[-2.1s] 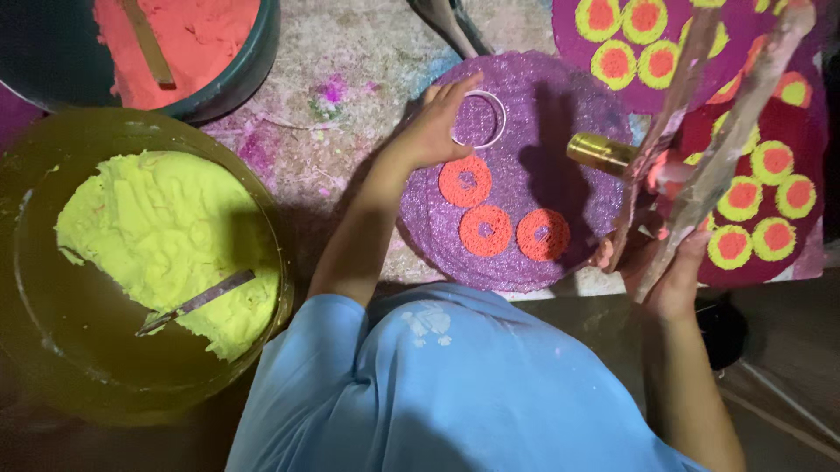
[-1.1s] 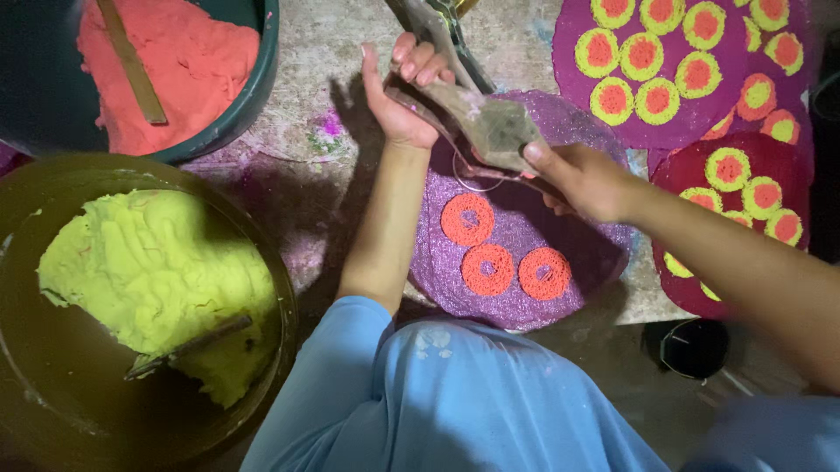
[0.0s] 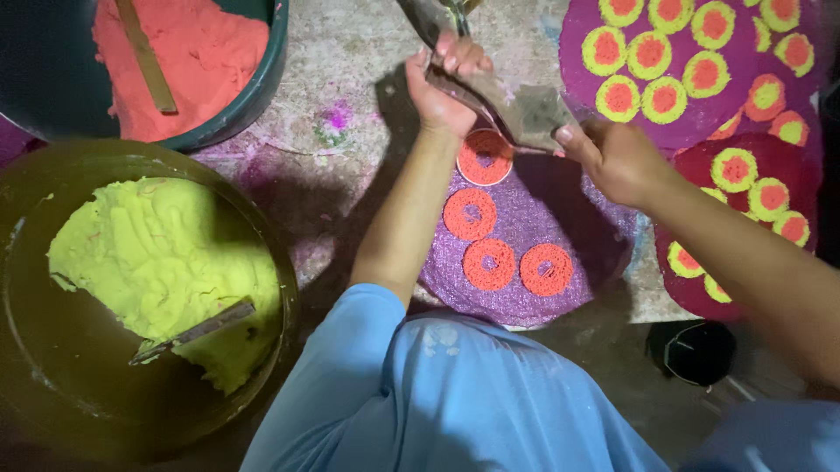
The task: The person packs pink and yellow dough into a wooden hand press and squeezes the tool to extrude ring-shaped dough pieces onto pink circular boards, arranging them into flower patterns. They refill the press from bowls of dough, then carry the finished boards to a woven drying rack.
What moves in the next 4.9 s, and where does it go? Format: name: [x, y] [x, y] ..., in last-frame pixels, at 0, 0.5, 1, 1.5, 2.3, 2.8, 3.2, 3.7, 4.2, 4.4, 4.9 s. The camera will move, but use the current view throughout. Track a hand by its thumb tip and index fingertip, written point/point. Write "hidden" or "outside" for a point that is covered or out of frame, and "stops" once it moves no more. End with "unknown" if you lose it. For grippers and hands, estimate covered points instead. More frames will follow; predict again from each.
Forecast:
wooden hand press with brass nozzle: [518, 111] [618, 88] [727, 221] [476, 429] [99, 241] outside outside outside [183, 116] [108, 66] outside
white plastic ring: [484, 157] [487, 158] [540, 128] [538, 114] stops
flat wooden spatula stick: [146, 55] [146, 55] [146, 55] [146, 55] [146, 55] [144, 52] [143, 49] [141, 44] [69, 151] [67, 94] [118, 78]
left hand: [419, 46]/[440, 53] [491, 190]/[470, 117] [537, 162]/[544, 72] [463, 417]/[477, 394] [86, 258]/[120, 246] outside outside [18, 32]/outside [199, 138]/[183, 98] [128, 108]/[96, 63] [76, 36]/outside
right hand: [561, 130]/[572, 144] [654, 150]/[612, 163] [720, 276]/[669, 269] [536, 422]/[547, 381] [126, 80]/[62, 74] [175, 12]/outside [201, 60]/[203, 53] [223, 33]/[207, 30] [171, 143]/[144, 123] [227, 82]/[177, 69] [202, 91]/[182, 52]

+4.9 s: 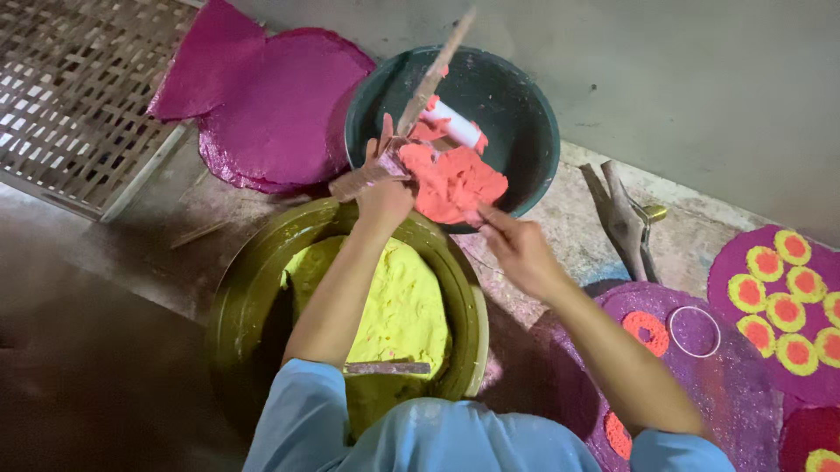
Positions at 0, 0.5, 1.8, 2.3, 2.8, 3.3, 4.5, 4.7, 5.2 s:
wooden hand press with brass nozzle: [409, 142] [355, 108] outside outside outside [701, 471] [649, 357] [638, 364] outside
white plastic ring: [694, 332] [694, 332] [694, 332] [694, 332] [694, 332] [694, 332] [694, 332] [694, 332] [598, 379]
round purple mesh mat: [669, 380] [669, 380] [669, 380] [632, 396] [633, 423] [653, 439] stops
flat wooden spatula stick: [470, 210] [489, 190] [483, 222] stops
left hand: [427, 169]/[420, 137] [381, 131]/[374, 118] [667, 467]/[690, 464] [623, 305]/[631, 308] [549, 432]/[545, 401] [609, 336]/[701, 343] [591, 262]/[602, 276] [579, 275]/[593, 289] [588, 404]/[633, 351]
right hand: [490, 228]/[486, 202] [489, 199]/[476, 190] outside outside outside outside [687, 406]/[671, 421] [673, 412]/[667, 452] outside

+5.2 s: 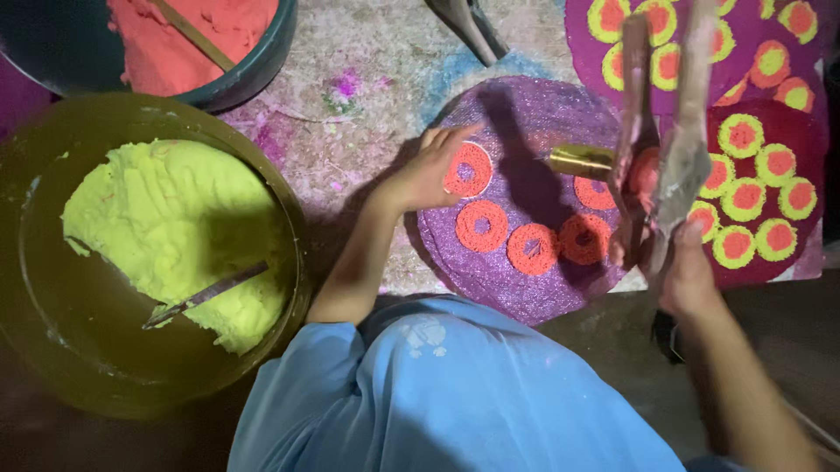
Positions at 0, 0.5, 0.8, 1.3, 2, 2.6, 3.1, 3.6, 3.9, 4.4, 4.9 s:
wooden hand press with brass nozzle: [659, 168] [688, 226] [714, 255] [668, 251] [543, 181] [541, 170] [587, 159] [686, 208] [705, 241] [476, 377] [206, 296]
white plastic ring: [466, 170] [467, 172] [502, 169] [531, 205] [532, 206] [532, 206] [532, 206] [529, 203] [523, 144] [515, 112] [515, 112]
left hand: [457, 200]/[476, 123] [454, 205]/[472, 136] [488, 201]/[513, 127] [553, 192]/[554, 135] [444, 90]/[473, 118] [457, 73]/[474, 102] [498, 85]/[532, 103] [509, 232]/[546, 164] [516, 183]/[541, 95] [498, 361]/[499, 343] outside/[93, 285]
right hand: [704, 225]/[629, 213] [717, 286]/[649, 250] [744, 319]/[663, 272] [693, 302]/[626, 291] [587, 204]/[595, 249] [579, 196]/[582, 214] [633, 195]/[638, 202] [708, 261]/[654, 248] [716, 298]/[662, 278] [553, 397]/[585, 327] [422, 334]/[435, 283]

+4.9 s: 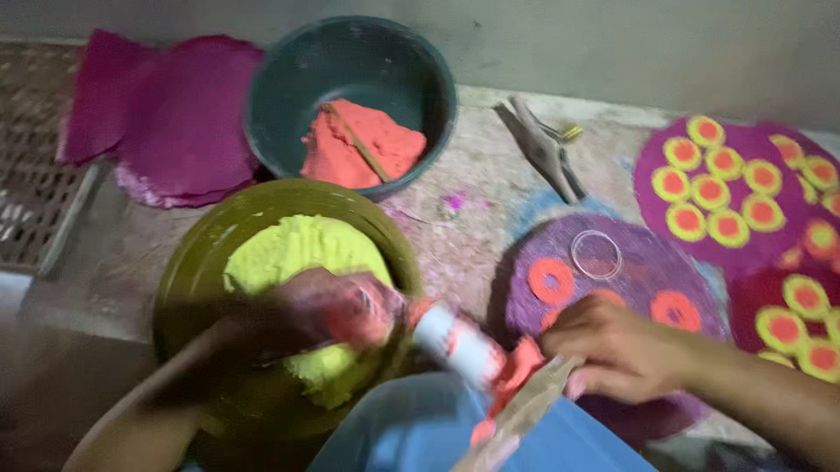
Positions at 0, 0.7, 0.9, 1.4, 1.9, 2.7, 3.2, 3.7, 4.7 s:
wooden hand press with brass nozzle: [420, 334] [277, 129] [265, 138] [343, 159] [372, 126] [420, 231] [405, 196] [401, 206] [418, 205]
flat wooden spatula stick: [357, 144] [388, 126] [397, 120] [435, 97] [444, 148] [528, 188] [480, 160] [430, 224] [450, 205]
left hand: [339, 317]/[373, 308] [287, 172]/[296, 167] [278, 180]/[283, 173] [343, 204]/[351, 194] [385, 164]/[387, 156] [385, 268]/[393, 247] [420, 213]/[406, 149] [402, 237]/[395, 208] [431, 223]/[415, 173]
right hand: [562, 403]/[564, 368] [363, 133]/[366, 134] [397, 113]/[395, 117] [464, 120]/[451, 94] [469, 181]/[461, 166] [586, 188]/[578, 165] [535, 161]/[519, 138] [493, 240]/[472, 217] [513, 201]/[467, 195]

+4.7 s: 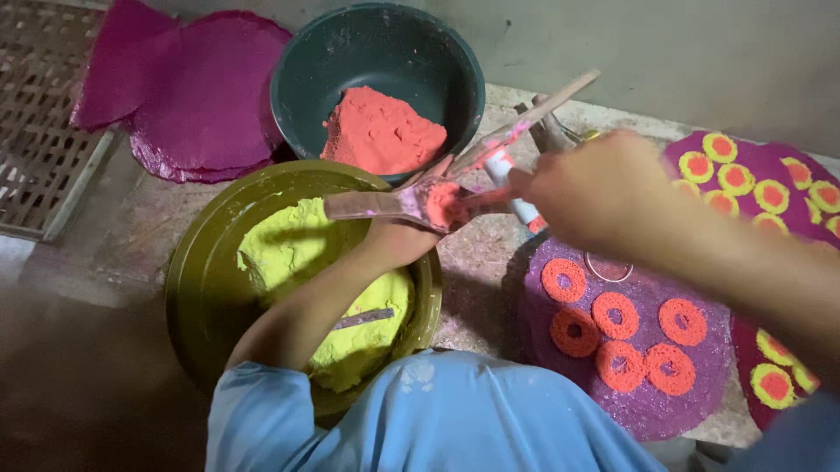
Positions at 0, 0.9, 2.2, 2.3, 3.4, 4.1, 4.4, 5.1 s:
wooden hand press with brass nozzle: [449, 197] [448, 156] [428, 211] [422, 206] [397, 144] [420, 145] [411, 146] [245, 112]
flat wooden spatula stick: [488, 198] [488, 173] [568, 153] [562, 180] [448, 191] [464, 180] [445, 198] [430, 132]
left hand: [460, 216]/[449, 165] [463, 205]/[468, 201] [405, 246]/[415, 206] [404, 247]/[412, 208] [416, 176]/[416, 162] [420, 163]/[419, 127] [405, 148]/[380, 107] [285, 145]/[285, 121]
right hand: [553, 198]/[504, 189] [500, 211]/[504, 187] [630, 181]/[621, 158] [621, 195]/[616, 174] [500, 262]/[479, 214] [493, 216]/[486, 182] [493, 232]/[478, 205] [484, 144]/[464, 127]

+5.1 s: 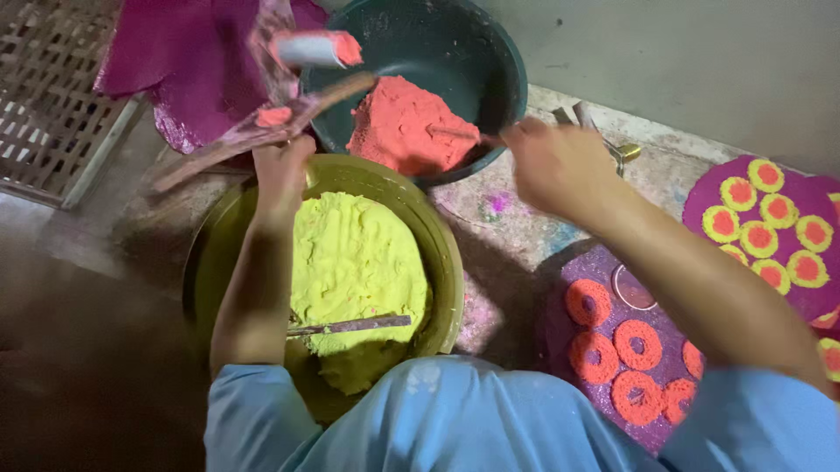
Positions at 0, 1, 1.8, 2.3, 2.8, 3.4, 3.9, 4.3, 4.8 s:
wooden hand press with brass nozzle: [276, 102] [592, 427] outside [763, 424] [755, 425] [674, 384] [628, 341] [638, 331] [618, 344]
white plastic ring: [637, 286] [637, 286] [637, 286] [637, 286] [576, 347] [584, 351] stops
round purple mesh mat: [643, 344] [643, 344] [619, 361] [639, 351] [652, 350] stops
flat wooden spatula stick: [466, 136] [419, 148] [419, 148] [419, 148] hidden hidden hidden hidden hidden
left hand: [315, 140]/[316, 114] [572, 415]/[576, 389] [596, 267]/[599, 269] [551, 378]/[524, 331] [555, 392]/[572, 369] [602, 300]/[633, 281] [541, 256]/[564, 256] [570, 242]/[585, 252] [544, 256]/[565, 265]
right hand: [529, 162]/[509, 141] outside outside outside/[722, 434] outside/[712, 446] [734, 432]/[663, 431] [673, 377]/[649, 426] [676, 375]/[665, 394] [653, 385]/[651, 429]

